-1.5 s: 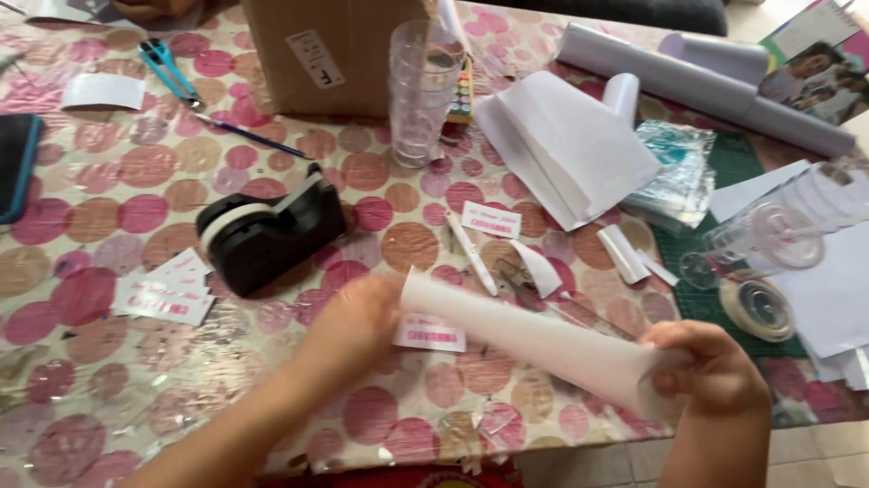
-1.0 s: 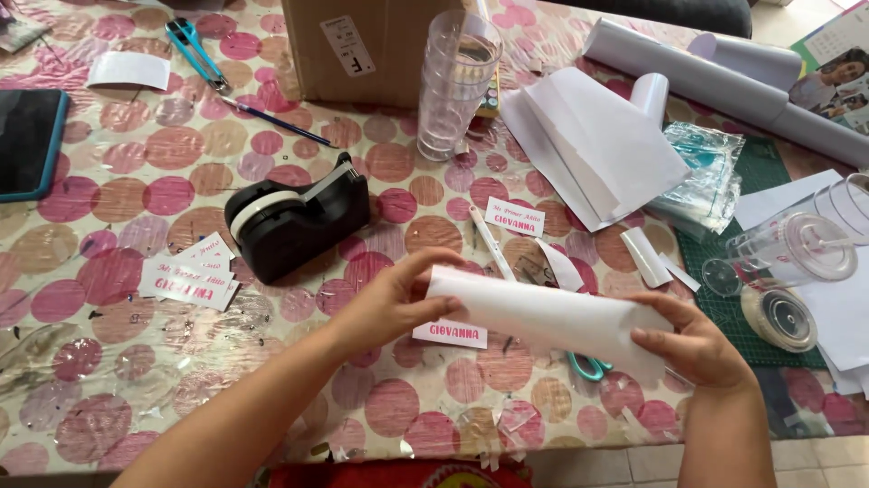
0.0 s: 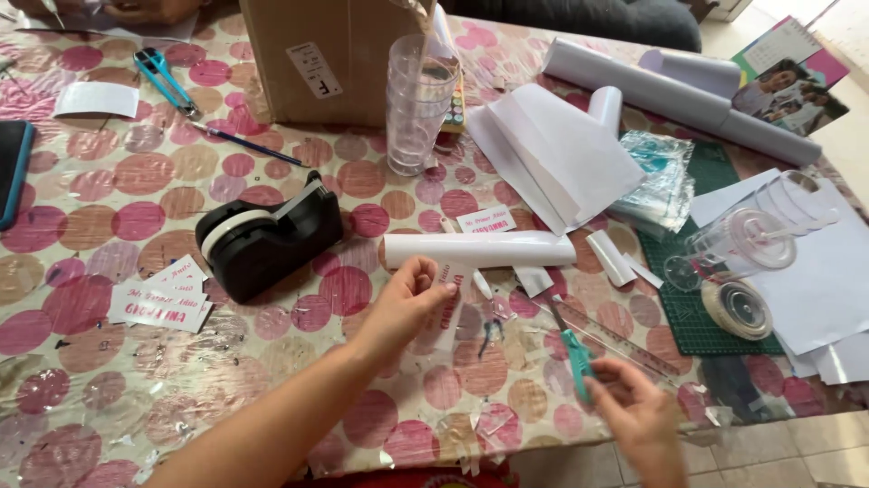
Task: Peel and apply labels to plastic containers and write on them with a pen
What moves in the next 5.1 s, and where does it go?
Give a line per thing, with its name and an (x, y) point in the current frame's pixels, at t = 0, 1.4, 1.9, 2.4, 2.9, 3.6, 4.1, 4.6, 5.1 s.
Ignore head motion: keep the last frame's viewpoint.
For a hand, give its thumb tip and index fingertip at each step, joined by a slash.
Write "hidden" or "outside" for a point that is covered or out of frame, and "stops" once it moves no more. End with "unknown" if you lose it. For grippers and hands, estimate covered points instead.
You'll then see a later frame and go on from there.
long curled white transfer sheet: (478, 251) (478, 251) (478, 251) (478, 251) (478, 251) (483, 251) (487, 322) (488, 334) (481, 341)
teal-handled scissors: (573, 350) (586, 401) (607, 403) (609, 382) (589, 371) (577, 372) (554, 388) (516, 396) (470, 405)
white label with pink Giovanna lettering: (447, 301) (596, 348) (611, 353) (464, 363) (411, 372) stops
left hand: (452, 287)/(445, 288) (576, 348)/(567, 353) (590, 353)/(582, 355) (450, 353)/(477, 309) (431, 384)/(448, 330) (412, 252)/(387, 215) (408, 345)/(406, 315) (411, 355)/(409, 324) (411, 363)/(413, 327)
right hand: (587, 388)/(589, 368) (578, 428)/(559, 433) (590, 425)/(579, 433) (591, 412)/(595, 408) (573, 404)/(575, 394) (561, 407)/(565, 404) (546, 429)/(549, 429) unknown

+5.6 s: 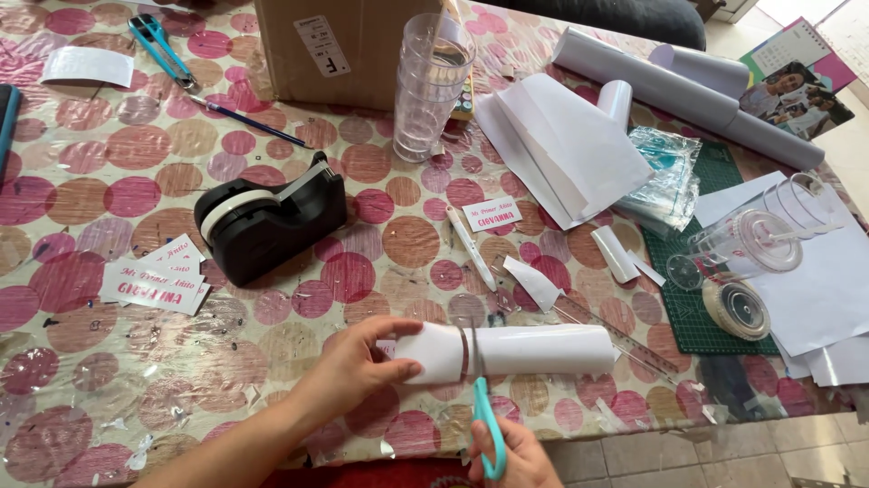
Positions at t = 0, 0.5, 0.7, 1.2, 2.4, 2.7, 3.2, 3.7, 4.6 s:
teal-handled scissors: (481, 390) (530, 351) (551, 322) (568, 318) stops
small curled white transfer paper piece: (429, 354) (376, 334) (381, 351) (421, 382) (420, 424) (421, 420) (418, 397) (394, 277) (404, 271)
left hand: (418, 368)/(421, 328) (359, 357)/(360, 315) (368, 380)/(362, 322) (398, 414)/(405, 353) (431, 429)/(452, 389) (434, 432)/(452, 390) (406, 372)/(403, 388) (387, 279)/(387, 272) (388, 372)/(389, 350)
right hand: (475, 425)/(469, 448) (546, 385)/(555, 384) (563, 356)/(574, 341) (469, 385)/(465, 349) (452, 418)/(454, 408) (448, 413)/(458, 397) (441, 444)/(438, 441) (486, 404)/(487, 396) (437, 354)/(440, 344)

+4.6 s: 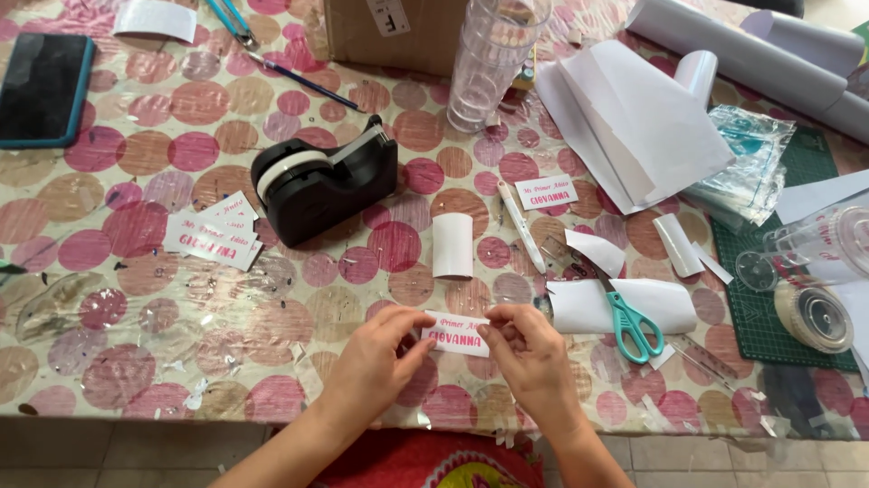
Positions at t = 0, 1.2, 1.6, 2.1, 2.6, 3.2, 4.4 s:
white label with pink Giovanna lettering: (456, 335) (449, 319) stops
white pen-shaped weeding tool: (523, 228) (542, 251) (542, 313) (541, 318) (537, 324) (542, 315) (538, 315)
left hand: (433, 345)/(435, 323) (427, 390)/(438, 396) (427, 390)/(437, 394) (426, 390)/(435, 395) (419, 389)/(430, 395) stops
right hand: (483, 332)/(487, 322) (530, 263)/(534, 254) (473, 313)/(478, 314) stops

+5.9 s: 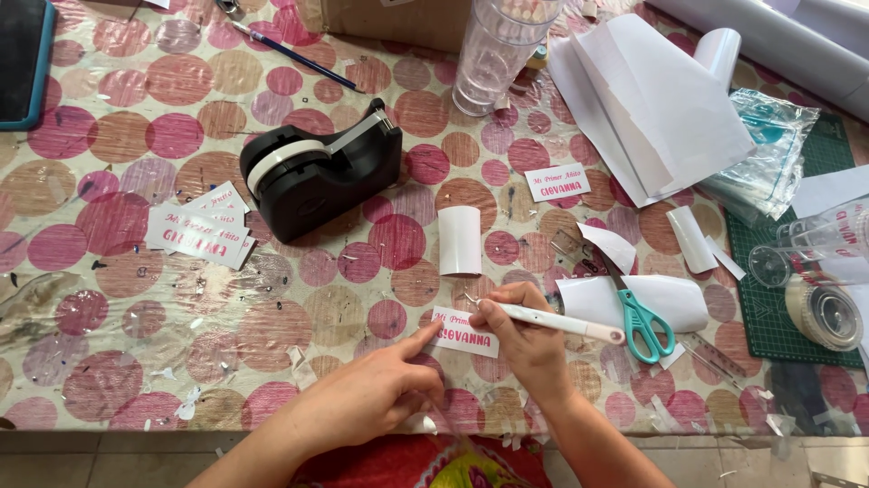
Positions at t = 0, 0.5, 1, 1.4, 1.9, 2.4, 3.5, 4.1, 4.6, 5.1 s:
white label with pink Giovanna lettering: (464, 332) (464, 332) (464, 332) (464, 332) (464, 332) (464, 332) (464, 332) (431, 334) (410, 335) (410, 335)
white pen-shaped weeding tool: (554, 320) (564, 330) (546, 334) (552, 325) (574, 281) (547, 305) stops
left hand: (423, 406)/(431, 409) (424, 404)/(433, 409) (423, 405)/(433, 409) (421, 406)/(431, 412) (419, 402)/(427, 409) (403, 383)/(419, 390) (393, 359)/(406, 325) (297, 323)/(307, 294) (350, 358)/(362, 323) (389, 355)/(376, 296)
right hand: (486, 307)/(491, 304) (487, 317)/(497, 320) (472, 329)/(490, 335) (473, 334)/(491, 340) (520, 308)/(534, 317) (499, 351)/(494, 341) (507, 351)/(487, 335) (452, 346)/(455, 311) (454, 342)/(442, 319) (444, 331)/(460, 308)

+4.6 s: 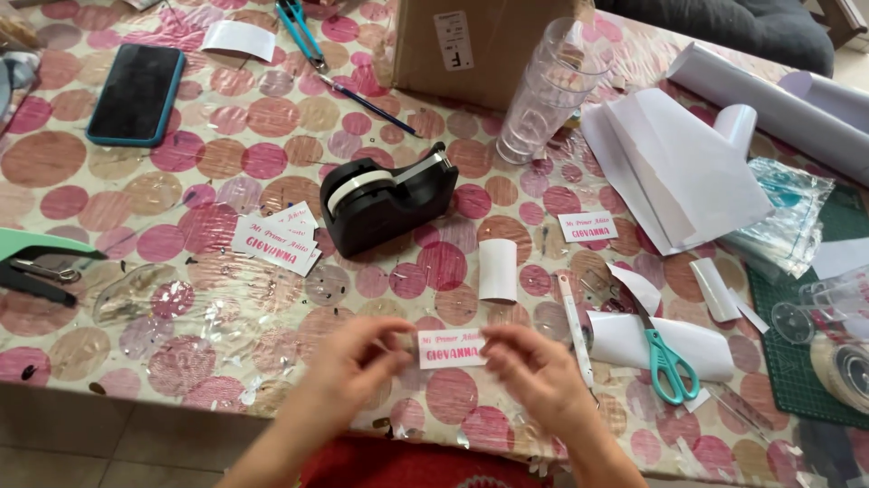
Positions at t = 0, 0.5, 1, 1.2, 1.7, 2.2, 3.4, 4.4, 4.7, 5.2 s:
long curled white transfer sheet: (661, 346) (661, 346) (661, 346) (661, 346) (661, 346) (661, 346) (661, 346) (661, 346) (675, 324) (736, 303)
left hand: (403, 360)/(414, 331) (435, 363)/(427, 309) (434, 359)/(427, 310) (433, 359)/(427, 313) (434, 361)/(452, 339) (440, 360)/(449, 338) (442, 374)/(446, 351) (412, 379)/(429, 357) stops
right hand: (495, 356)/(484, 336) (484, 348)/(499, 329) (477, 345)/(497, 338) (476, 344)/(495, 338) (473, 342)/(497, 342) (490, 341)/(506, 335) (559, 337)/(561, 320) (654, 268)/(640, 256) (624, 284)/(616, 278) (681, 225)/(672, 220)

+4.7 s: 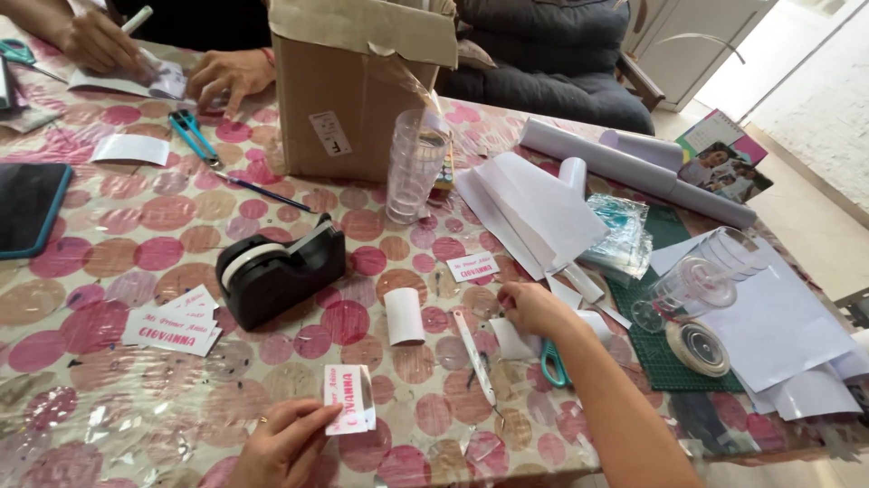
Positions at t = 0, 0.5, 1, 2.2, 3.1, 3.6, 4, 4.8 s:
long curled white transfer sheet: (546, 332) (571, 301) (554, 263) (544, 271) stops
white label with pink Giovanna lettering: (348, 399) (344, 404) (345, 405) (389, 403) (385, 391) (385, 400) stops
small curled white transfer paper piece: (403, 316) (403, 316) (403, 316) (386, 280) stops
left hand: (322, 435)/(335, 409) (322, 437)/(337, 413) (321, 439)/(337, 412) (377, 446)/(386, 423) (378, 437)/(383, 419) (375, 441)/(382, 425) (371, 442)/(380, 420) (345, 436)/(339, 442)
right hand: (505, 308)/(499, 305) (523, 249)/(517, 247) (597, 255)/(588, 255) (426, 323)/(415, 304) (404, 414)/(389, 403) (407, 380)/(391, 381) (400, 405)/(394, 400) (408, 424)/(390, 426)

